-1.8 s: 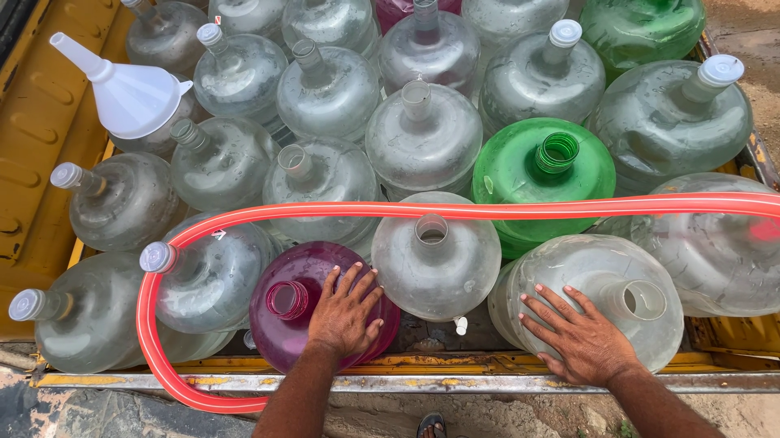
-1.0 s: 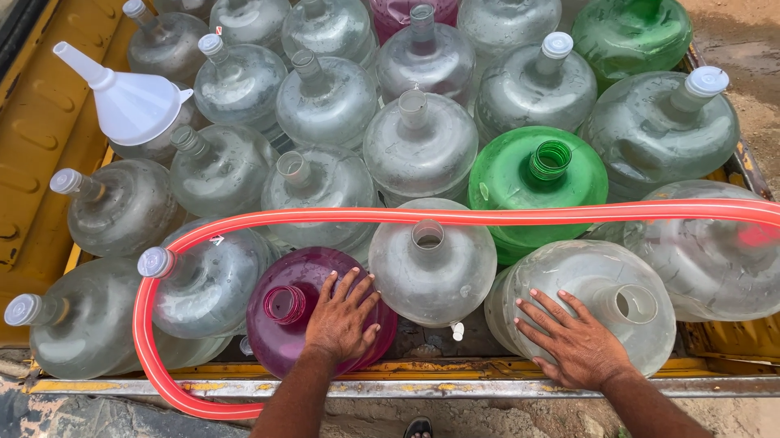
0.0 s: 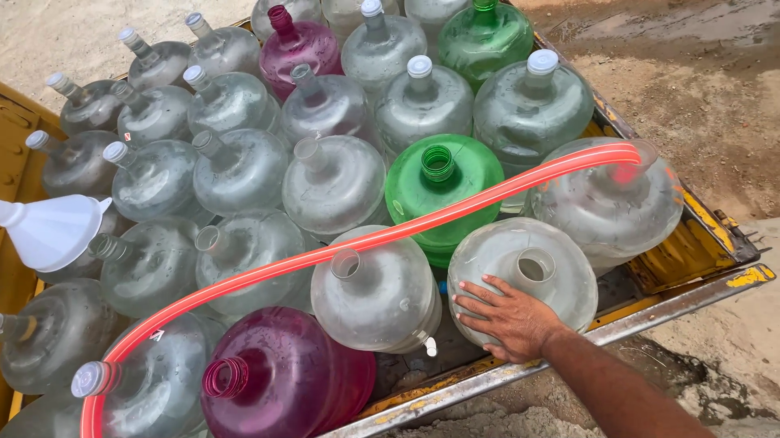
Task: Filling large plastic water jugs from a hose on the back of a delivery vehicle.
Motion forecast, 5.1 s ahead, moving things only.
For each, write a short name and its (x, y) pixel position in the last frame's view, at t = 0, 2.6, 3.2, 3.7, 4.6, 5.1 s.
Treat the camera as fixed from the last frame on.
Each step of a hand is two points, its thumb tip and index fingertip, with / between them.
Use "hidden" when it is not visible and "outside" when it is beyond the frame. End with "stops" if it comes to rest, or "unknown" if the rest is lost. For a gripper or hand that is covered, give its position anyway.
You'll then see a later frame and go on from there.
left hand: (352, 371)/(319, 345) (487, 425)/(492, 404) (337, 358)/(325, 321) stops
right hand: (487, 350)/(461, 316) (492, 352)/(465, 319) (492, 356)/(465, 322) (486, 355)/(460, 322) (468, 324)/(457, 293) (456, 314)/(451, 286)

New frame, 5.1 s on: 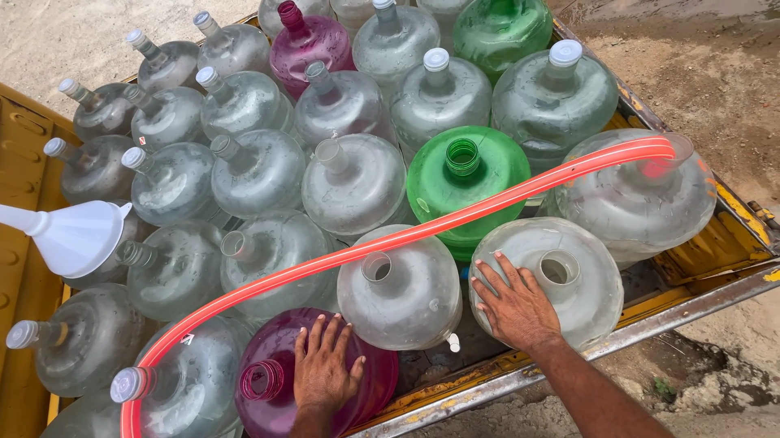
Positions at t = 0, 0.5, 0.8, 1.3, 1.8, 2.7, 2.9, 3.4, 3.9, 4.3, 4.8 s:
right hand: (481, 308)/(475, 279) (489, 332)/(470, 293) (485, 326)/(470, 290) stops

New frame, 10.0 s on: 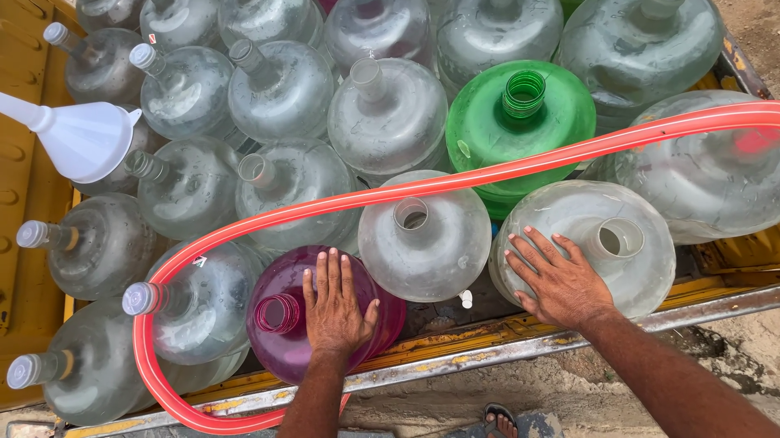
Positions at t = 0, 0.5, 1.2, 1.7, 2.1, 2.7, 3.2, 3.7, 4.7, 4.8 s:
left hand: (375, 300)/(346, 256) (375, 302)/(362, 270) (375, 309)/(369, 265) (376, 305)/(365, 261) (382, 306)/(385, 269) (378, 304)/(356, 261) (379, 306)/(383, 273) (377, 305)/(360, 268) (379, 310)/(367, 293) (380, 310)/(367, 291)

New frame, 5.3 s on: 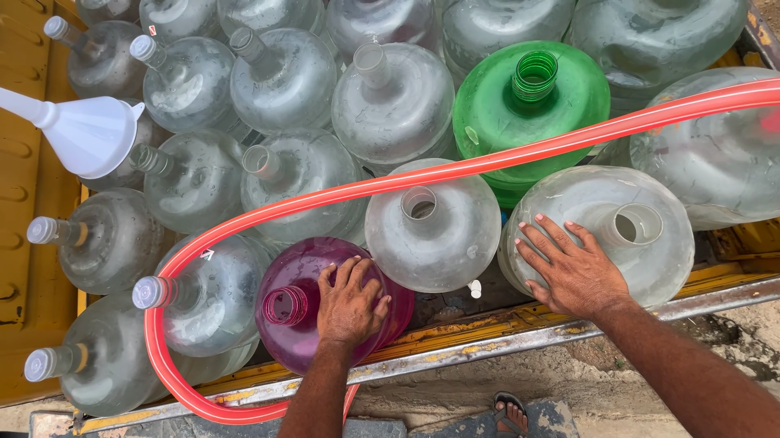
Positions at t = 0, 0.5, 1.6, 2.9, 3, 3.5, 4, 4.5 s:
left hand: (387, 298)/(376, 285) (390, 302)/(377, 289) (400, 320)/(376, 301) (389, 298)/(373, 262) stops

